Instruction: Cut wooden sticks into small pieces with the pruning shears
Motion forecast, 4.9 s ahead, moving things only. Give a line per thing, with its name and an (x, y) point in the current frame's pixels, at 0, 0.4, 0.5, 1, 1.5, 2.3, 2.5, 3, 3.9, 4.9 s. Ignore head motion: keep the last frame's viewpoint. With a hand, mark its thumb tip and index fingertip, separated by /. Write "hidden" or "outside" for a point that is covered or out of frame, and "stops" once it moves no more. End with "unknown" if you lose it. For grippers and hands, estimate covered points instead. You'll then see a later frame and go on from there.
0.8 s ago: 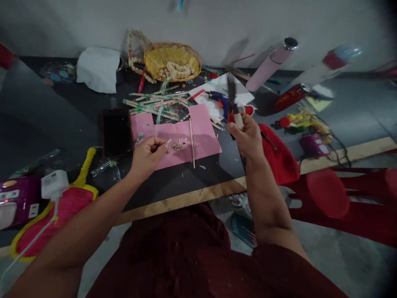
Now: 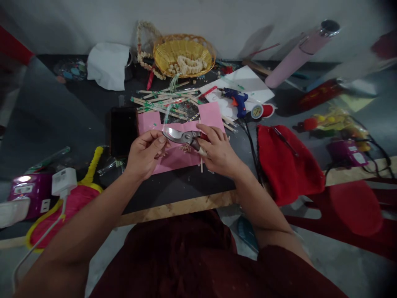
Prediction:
pruning shears with red and black handles: (191, 139) (189, 140) (189, 140) (188, 143) stops
short wooden stick piece: (165, 138) (165, 142) (165, 142) (166, 144) stops
left hand: (168, 137)/(165, 140) (171, 141)/(167, 143) (171, 141)/(168, 143) (172, 144)/(169, 146) (170, 145)/(169, 147) (173, 149)/(170, 153) stops
right hand: (203, 153)/(194, 144) (202, 154)/(191, 146) (202, 155)/(192, 147) (198, 154)/(191, 133) stops

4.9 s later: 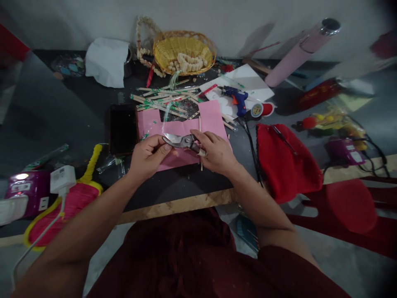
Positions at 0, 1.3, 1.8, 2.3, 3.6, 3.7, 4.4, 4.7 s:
pruning shears with red and black handles: (189, 142) (188, 144) (189, 145) (208, 129) (226, 124) stops
short wooden stick piece: (167, 143) (165, 146) (164, 146) (161, 147) (184, 161) (185, 162) (181, 155) (177, 148)
left hand: (173, 146)/(172, 149) (171, 146)/(174, 153) (174, 149)/(172, 155) (164, 149)/(162, 160) (183, 164)/(184, 166) (182, 163)/(183, 167) (180, 156)/(179, 160) (178, 150)/(177, 150)
right hand: (201, 152)/(191, 132) (201, 154)/(190, 131) (201, 150)/(191, 135) (212, 138)/(209, 116) (188, 163)/(189, 170) (188, 163)/(188, 171) (197, 147)/(194, 150) (196, 146)/(189, 144)

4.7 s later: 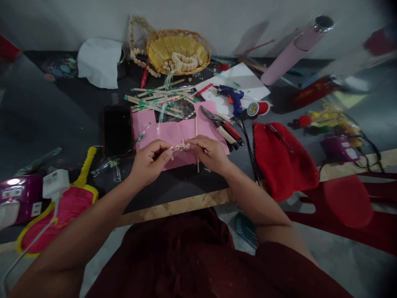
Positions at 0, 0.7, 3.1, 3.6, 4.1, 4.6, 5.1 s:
short wooden stick piece: (172, 149) (173, 150) (158, 136) (160, 137) (163, 138) (176, 150) (177, 150)
left hand: (173, 152)/(172, 151) (174, 152)/(175, 153) (159, 140)/(160, 137) (162, 142)/(163, 138) (163, 144)/(164, 139) (175, 152)/(177, 152) (178, 154)/(179, 155)
right hand: (191, 146)/(184, 145) (191, 147)/(188, 147) (194, 142)/(190, 142) (197, 139)/(192, 139) (193, 146)/(190, 146) (183, 152)/(181, 154) (182, 154)/(182, 152)

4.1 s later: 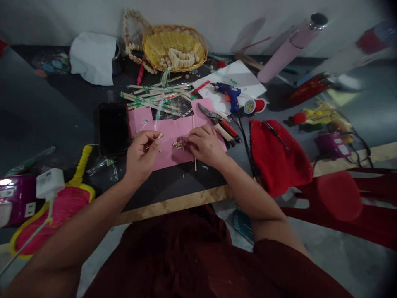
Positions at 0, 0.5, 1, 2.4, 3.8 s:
pruning shears with red and black handles: (218, 122) (218, 122) (218, 122) (218, 119) (183, 141)
short wooden stick piece: (160, 136) (174, 148) (175, 148) (169, 144) (155, 142)
left hand: (160, 141)/(162, 137) (173, 149)/(175, 149) (175, 151)/(177, 152) (170, 146)/(171, 145) (164, 146)/(163, 148)
right hand: (191, 144)/(188, 144) (181, 149)/(179, 151) (180, 151)/(180, 149) (216, 128)/(220, 129) (195, 150)/(189, 144)

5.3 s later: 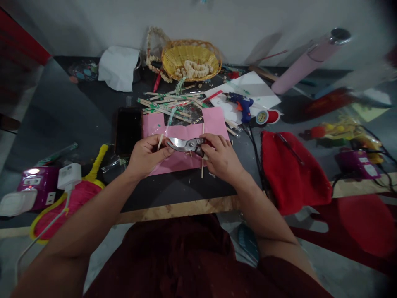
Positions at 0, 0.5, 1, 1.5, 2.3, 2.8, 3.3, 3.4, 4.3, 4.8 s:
pruning shears with red and black handles: (192, 146) (193, 145) (192, 146) (192, 146) (191, 146) (191, 146) (191, 145) (190, 146) (203, 137) (219, 127)
short wooden stick piece: (161, 142) (161, 142) (163, 143) (163, 143) (162, 143) (162, 143) (161, 142) (160, 142) (161, 142) (169, 145)
right hand: (205, 156)/(199, 149) (206, 153)/(200, 148) (203, 155)/(199, 149) (203, 155)/(198, 149) (202, 155)/(198, 149) (202, 155)/(198, 149) (201, 154)/(198, 145) (200, 154)/(197, 138) (207, 148)/(204, 133) (210, 143)/(215, 139)

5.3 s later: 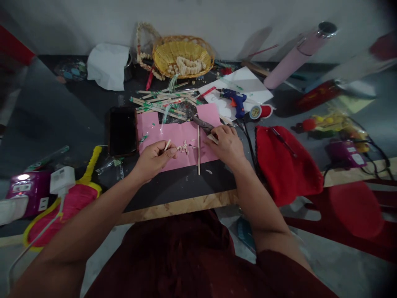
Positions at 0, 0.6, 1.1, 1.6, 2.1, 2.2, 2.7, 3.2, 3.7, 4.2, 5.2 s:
short wooden stick piece: (167, 145) (176, 149) (180, 155) (181, 155) (183, 157) (183, 157) (182, 156) (182, 155) (182, 156) (182, 155) (170, 143)
left hand: (178, 150)/(177, 152) (181, 153)/(180, 161) (184, 156)/(183, 158) (183, 158)/(183, 160) (182, 161)/(182, 161) (183, 160)/(183, 162) (185, 159)/(183, 163) (182, 158)/(181, 158) (182, 158)/(182, 159) (181, 158)/(181, 158) (171, 145)/(171, 148)
right hand: (206, 140)/(211, 134) (185, 153)/(185, 154) (184, 154)/(184, 155) (186, 155)/(184, 154) (188, 156)/(186, 158) (189, 154)/(187, 157) (185, 158)/(181, 156) (185, 156)/(181, 155) (186, 156)/(183, 157) (185, 157)/(182, 156) (207, 141)/(213, 139)

